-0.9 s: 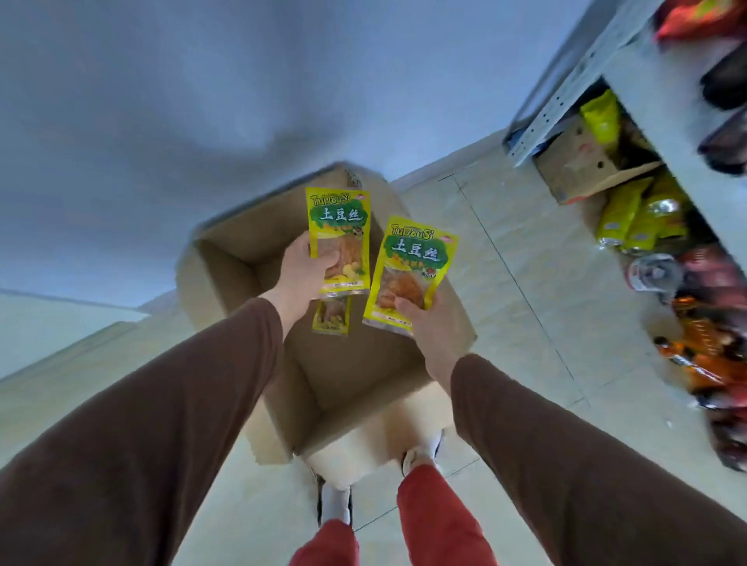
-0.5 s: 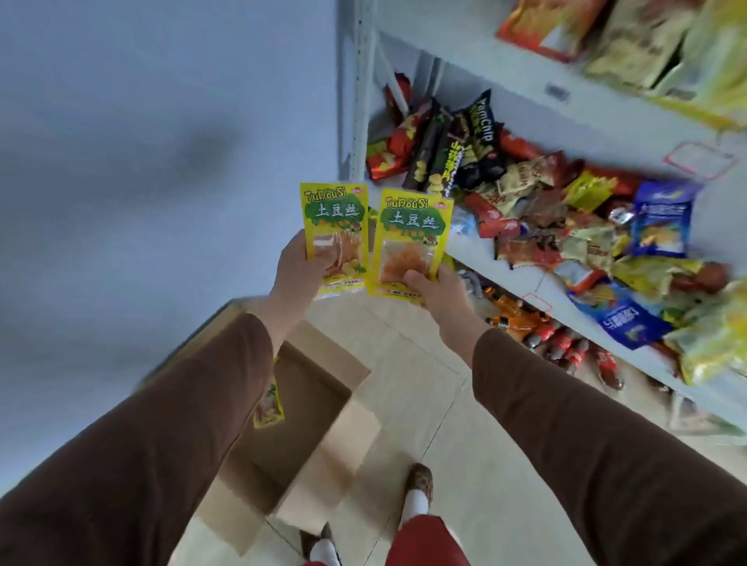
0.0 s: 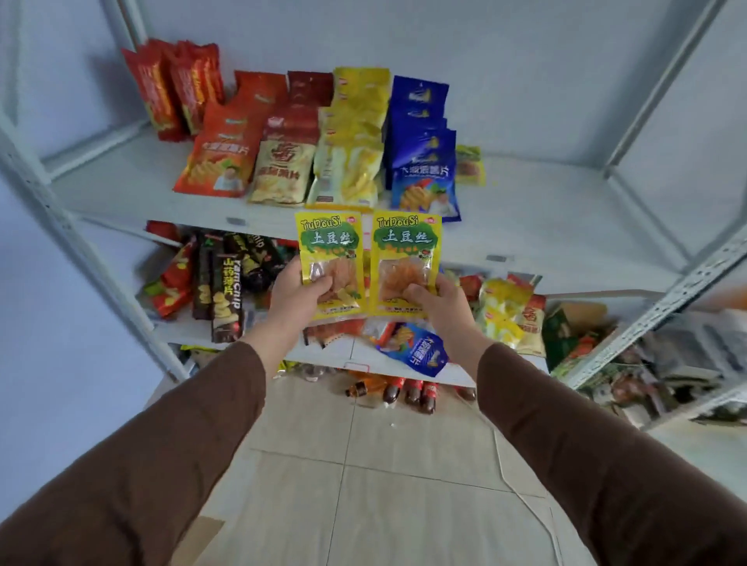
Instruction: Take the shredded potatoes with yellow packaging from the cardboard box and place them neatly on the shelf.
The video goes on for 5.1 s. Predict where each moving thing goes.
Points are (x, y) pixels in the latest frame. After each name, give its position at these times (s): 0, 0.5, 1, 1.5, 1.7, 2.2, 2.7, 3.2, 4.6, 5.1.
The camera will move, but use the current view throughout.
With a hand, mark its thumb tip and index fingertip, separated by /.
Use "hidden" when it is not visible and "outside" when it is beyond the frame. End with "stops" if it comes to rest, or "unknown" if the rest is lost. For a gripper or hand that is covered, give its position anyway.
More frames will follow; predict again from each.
yellow shredded potato packet: (331, 261) (478, 176) (480, 174) (473, 176) (473, 176) (474, 167) stops
yellow shredded potato packet: (405, 263) (535, 180) (549, 166) (537, 161) (536, 162) (509, 167) (480, 187) stops
left hand: (331, 277)/(324, 260) (476, 182)/(462, 164) (474, 175)/(461, 169) (477, 175)/(460, 167) (465, 178)/(446, 157) (479, 148)/(484, 135) (452, 158)/(451, 151) (443, 165)/(441, 153) outside outside
right hand: (408, 286)/(407, 284) (536, 200)/(534, 195) (550, 180)/(550, 177) (541, 174)/(540, 168) (540, 174)/(539, 168) (513, 178)/(514, 173) (485, 190)/(494, 189) (486, 176)/(498, 166) outside outside

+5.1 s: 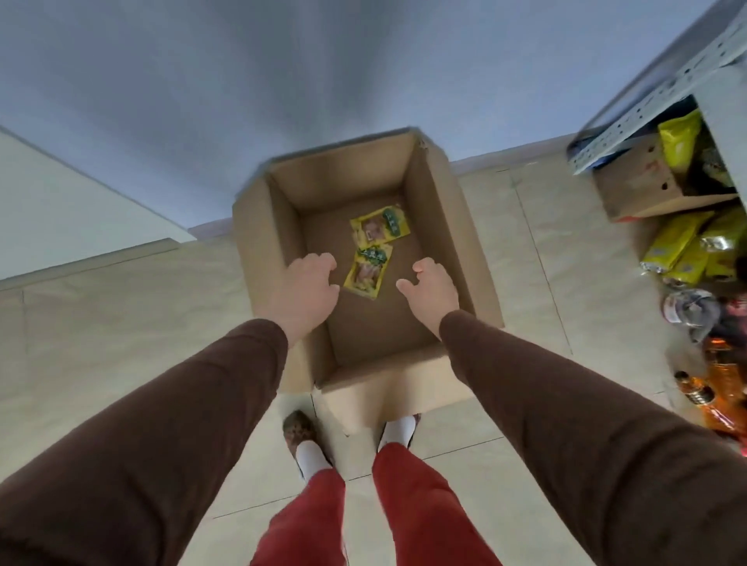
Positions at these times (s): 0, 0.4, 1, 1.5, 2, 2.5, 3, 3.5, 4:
yellow shredded potato packet: (381, 225) (381, 225) (383, 225) (376, 220) outside hidden hidden hidden hidden
yellow shredded potato packet: (369, 270) (369, 270) (373, 273) (407, 268) outside hidden hidden hidden hidden
left hand: (334, 283)/(333, 265) (340, 245)/(339, 230) (376, 233)/(367, 217) (371, 234)/(367, 227) outside unknown
right hand: (400, 281)/(414, 270) (367, 275)/(385, 275) (371, 280)/(389, 278) (397, 272)/(413, 273) outside unknown

